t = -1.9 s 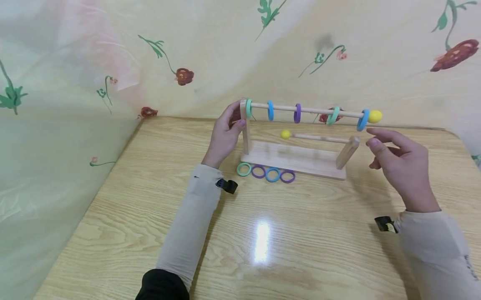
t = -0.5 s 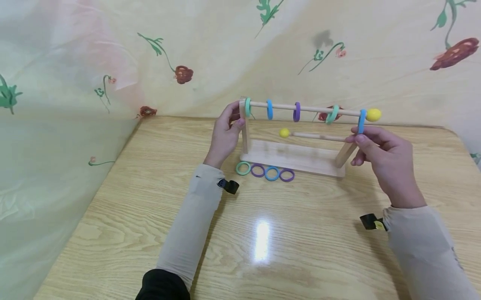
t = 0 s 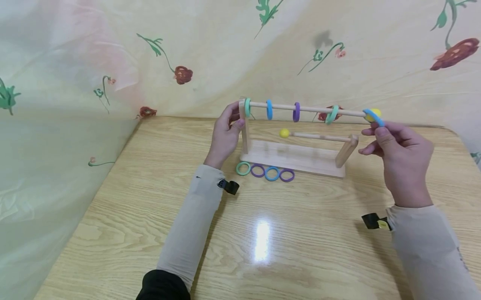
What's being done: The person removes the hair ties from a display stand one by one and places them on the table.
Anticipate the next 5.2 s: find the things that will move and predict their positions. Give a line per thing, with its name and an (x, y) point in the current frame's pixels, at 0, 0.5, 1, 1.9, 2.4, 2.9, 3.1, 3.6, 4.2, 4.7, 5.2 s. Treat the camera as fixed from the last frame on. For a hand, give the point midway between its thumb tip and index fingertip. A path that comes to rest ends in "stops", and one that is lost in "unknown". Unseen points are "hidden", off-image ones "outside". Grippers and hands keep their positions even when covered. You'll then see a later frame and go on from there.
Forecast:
blue hair tie: (374, 118) (400, 115) (380, 124) (302, 177) stops
right hand: (383, 125) (406, 120) (379, 133) (314, 184) (317, 182) (315, 182) (315, 182) (315, 182) (341, 139) (337, 124) (332, 124)

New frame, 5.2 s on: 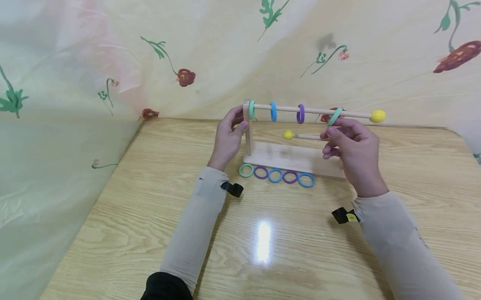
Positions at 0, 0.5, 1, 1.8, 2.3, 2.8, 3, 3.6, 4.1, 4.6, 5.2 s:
mint green hair tie: (335, 117) (330, 117) (347, 117) (389, 117) (371, 135) (327, 187) (325, 188) (323, 182) stops
right hand: (336, 126) (335, 125) (354, 123) (389, 123) (372, 143) (339, 191) (336, 194) (334, 189) (337, 177) (318, 128) (309, 129)

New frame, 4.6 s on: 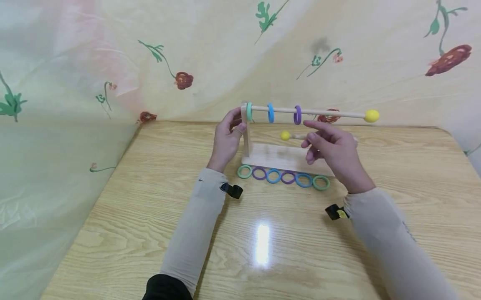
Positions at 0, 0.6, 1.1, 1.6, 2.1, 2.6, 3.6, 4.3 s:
purple hair tie: (298, 115) (299, 118) (327, 119) (361, 118) (379, 118) (378, 134) (338, 189) (337, 186)
right hand: (314, 129) (305, 129) (330, 128) (362, 124) (379, 125) (380, 140) (351, 195) (347, 190)

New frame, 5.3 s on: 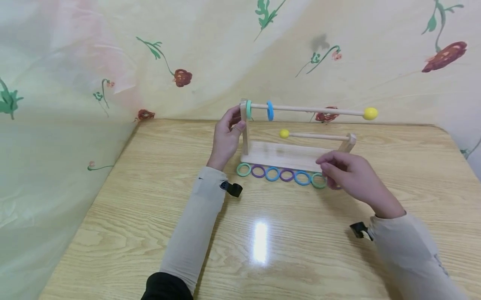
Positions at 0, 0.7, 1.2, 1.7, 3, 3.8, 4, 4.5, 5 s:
blue hair tie: (270, 111) (270, 111) (268, 114) (282, 114) (347, 107) (387, 106) (391, 107) (393, 122) (365, 157)
right hand: (327, 165) (281, 120) (275, 126) (289, 125) (349, 115) (385, 114) (390, 115) (392, 130) (373, 166)

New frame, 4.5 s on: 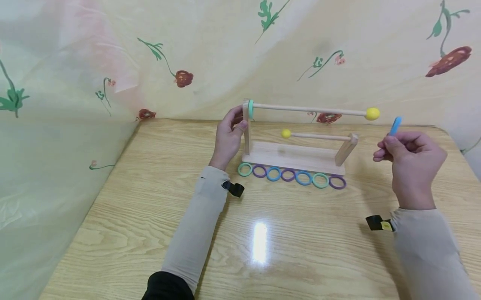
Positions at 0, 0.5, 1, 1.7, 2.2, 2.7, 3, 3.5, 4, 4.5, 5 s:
blue hair tie: (395, 127) (366, 162) (354, 186) stops
mint green hair tie: (250, 109) (250, 109) (250, 109) (250, 109) (250, 109) (250, 109) (250, 109) (253, 117) (267, 118) (294, 120) (324, 119)
right hand: (394, 135) (375, 171) (364, 195) (360, 196) (334, 167) (283, 131) (263, 121) (258, 131) (276, 133) (301, 132) (329, 129)

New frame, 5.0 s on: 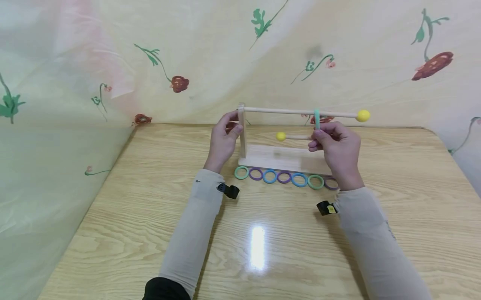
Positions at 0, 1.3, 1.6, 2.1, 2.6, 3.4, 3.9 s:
mint green hair tie: (317, 121) (369, 119) (375, 120) (391, 127) (390, 157) (365, 188) (363, 189)
right hand: (322, 130) (369, 126) (376, 128) (395, 137) (394, 167) (374, 197) (369, 196)

